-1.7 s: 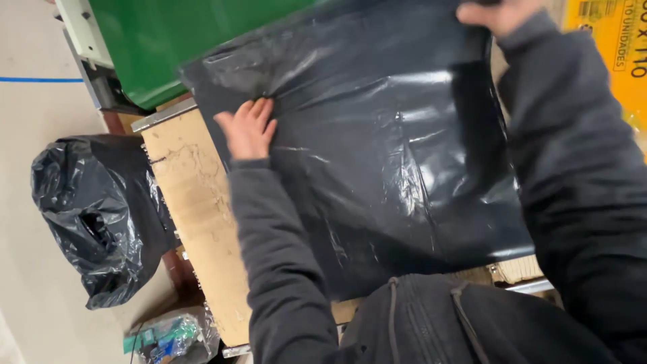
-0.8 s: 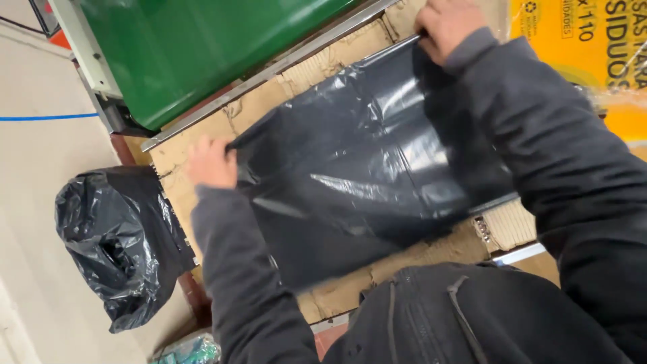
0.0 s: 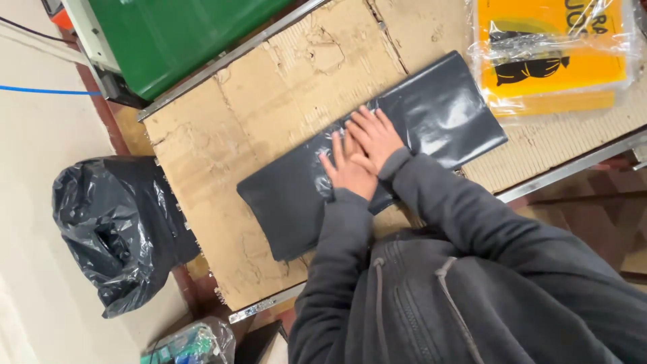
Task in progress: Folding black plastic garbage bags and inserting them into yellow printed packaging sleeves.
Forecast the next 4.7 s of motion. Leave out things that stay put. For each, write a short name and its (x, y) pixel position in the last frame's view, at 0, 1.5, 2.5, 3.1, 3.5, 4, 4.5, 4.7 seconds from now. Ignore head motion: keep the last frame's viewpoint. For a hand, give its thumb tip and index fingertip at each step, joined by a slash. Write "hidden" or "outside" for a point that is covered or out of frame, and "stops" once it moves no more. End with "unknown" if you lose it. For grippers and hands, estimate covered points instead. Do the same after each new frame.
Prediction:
black plastic garbage bags: (372, 154) (403, 159) (557, 213) (599, 160) (416, 140) (403, 105) (385, 221) (392, 216)
yellow printed packaging sleeve: (551, 45) (551, 45) (498, 5) (491, 145) (344, 165) (271, 137) (249, 155) (255, 154)
left hand: (369, 160)/(351, 136) (369, 128)/(347, 118) (500, 77)/(498, 74) (525, 238)/(518, 218) (376, 272)/(377, 256) (303, 218)/(297, 216) (299, 210)/(291, 209) (297, 213)/(287, 211)
right hand: (360, 155)/(356, 120) (460, 142)/(466, 122) (614, 238)/(616, 228) (565, 185)/(558, 168) (416, 169)/(406, 157) (436, 123)/(441, 97) (426, 214)/(420, 203) (432, 212)/(424, 199)

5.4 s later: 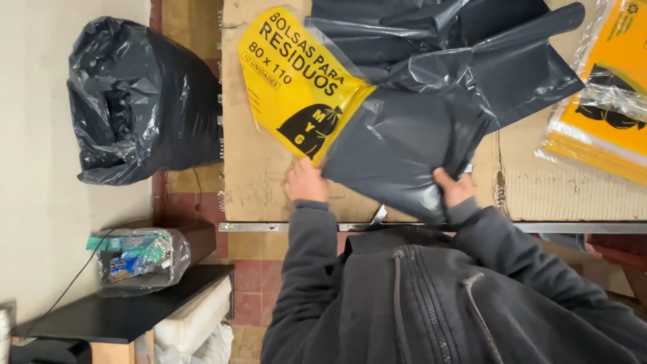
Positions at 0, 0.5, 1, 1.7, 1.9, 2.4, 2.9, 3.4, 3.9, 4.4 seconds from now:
black plastic garbage bags: (399, 150) (358, 179) (371, 182) (576, 206) outside outside hidden hidden hidden hidden
yellow printed packaging sleeve: (298, 86) (288, 103) (325, 128) (582, 187) outside outside hidden hidden hidden hidden
black plastic garbage bags: (455, 51) (455, 51) (455, 51) (455, 51) (455, 51) (455, 51) (462, 39) (441, 57) (489, 93) (491, 171)
left hand: (314, 171)/(306, 162) (288, 184)/(275, 169) (325, 216)/(319, 189) (482, 230)/(509, 233) (540, 285)/(554, 295) (492, 181)/(505, 170) (359, 192)/(362, 188) (389, 215)/(394, 209) (351, 172)/(343, 155) (217, 174)/(236, 161)
right hand: (436, 174)/(435, 165) (373, 109)/(374, 105) (401, 140)/(403, 139) (614, 176)/(641, 154) (626, 314)/outside outside (522, 67)/(548, 42) (480, 122)/(484, 99) (595, 96)/(580, 98) outside

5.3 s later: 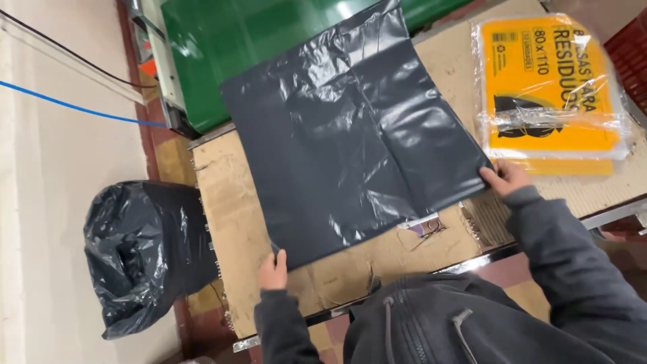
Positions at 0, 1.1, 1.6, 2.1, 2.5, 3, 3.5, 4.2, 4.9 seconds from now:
black plastic garbage bags: (349, 136) (358, 144) (359, 166) (353, 158) (360, 188) (369, 202) (387, 214) (401, 195) (560, 250)
left hand: (284, 254)/(279, 262) (285, 126)/(291, 125) (250, 174)/(245, 173) (248, 164)/(250, 155) (301, 278)/(303, 260) (346, 216)/(319, 193) (355, 293)/(348, 290) (348, 213)/(339, 215) (521, 246)/(528, 225)
right hand: (483, 174)/(492, 180) (392, 55)/(400, 47) (458, 93)/(444, 96) (422, 86)/(421, 78) (469, 210)/(465, 198) (390, 184)/(393, 154) (381, 282)/(363, 255) (433, 242)/(431, 244) (561, 263)/(567, 224)

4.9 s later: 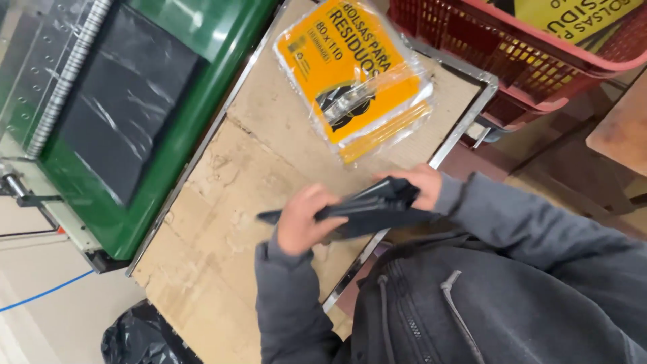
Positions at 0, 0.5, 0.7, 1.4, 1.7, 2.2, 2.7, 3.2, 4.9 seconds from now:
black plastic garbage bags: (359, 209) (456, 168) (453, 165) (375, 149) (281, 200) (329, 255) (291, 270) (295, 318) hidden
yellow printed packaging sleeve: (352, 76) (343, 66) (342, 72) (332, 199) (238, 257) (224, 300) (214, 299) (219, 306) hidden
left hand: (343, 219)/(338, 201) (351, 113)/(348, 108) (342, 102)/(341, 101) (313, 255)/(313, 247) (257, 315)/(250, 311) (253, 310)/(242, 318) (263, 347)/(250, 353) outside (347, 259)/(347, 255)
right hand: (397, 205)/(381, 174) (504, 165)/(502, 164) (497, 159)/(495, 157) (369, 174)/(352, 162) (299, 201)/(304, 190) (343, 234)/(336, 223) (315, 264)/(316, 249) (251, 275)/(252, 271) unknown

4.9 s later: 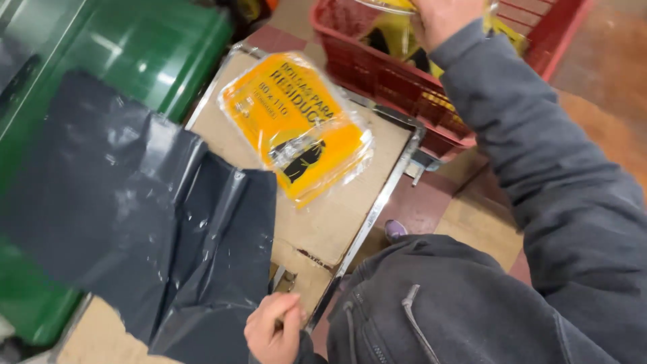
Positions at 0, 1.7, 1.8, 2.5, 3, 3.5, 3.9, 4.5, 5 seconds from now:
black plastic garbage bags: (142, 217) (204, 260) (214, 256) (226, 340) (177, 263) (188, 213) (223, 269) (215, 263) (223, 239)
left hand: (293, 301)/(293, 297) (288, 300)/(283, 291) (264, 313)/(250, 303) outside outside (185, 345)/(184, 354) outside (240, 289)/(211, 277) (174, 244)/(177, 239)

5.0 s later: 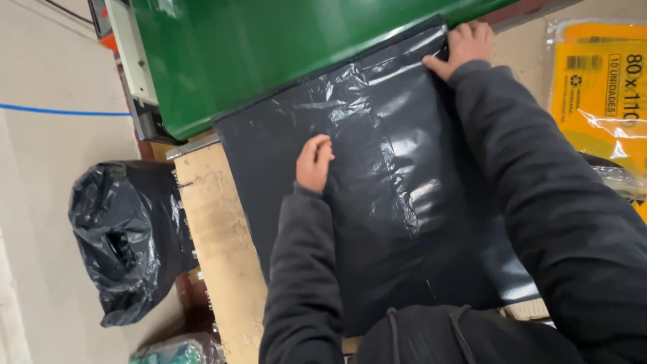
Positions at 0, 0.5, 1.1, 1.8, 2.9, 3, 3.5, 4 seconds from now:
black plastic garbage bags: (369, 177) (380, 196) (389, 206) (398, 257) (411, 283) (416, 247) (423, 250) (578, 352)
left hand: (322, 146)/(324, 138) (227, 159)/(263, 156) (255, 173)/(253, 166) (365, 296)/(355, 271) (384, 294)/(388, 299) (359, 249)/(372, 268) (389, 227)/(364, 214) outside/(610, 356)
right hand: (425, 60)/(452, 31) (493, 117)/(498, 111) (463, 98)/(464, 87) (446, 281)/(443, 249) (418, 329)/(409, 319) (435, 295)/(424, 294) (490, 285)/(484, 277) (614, 353)/(614, 319)

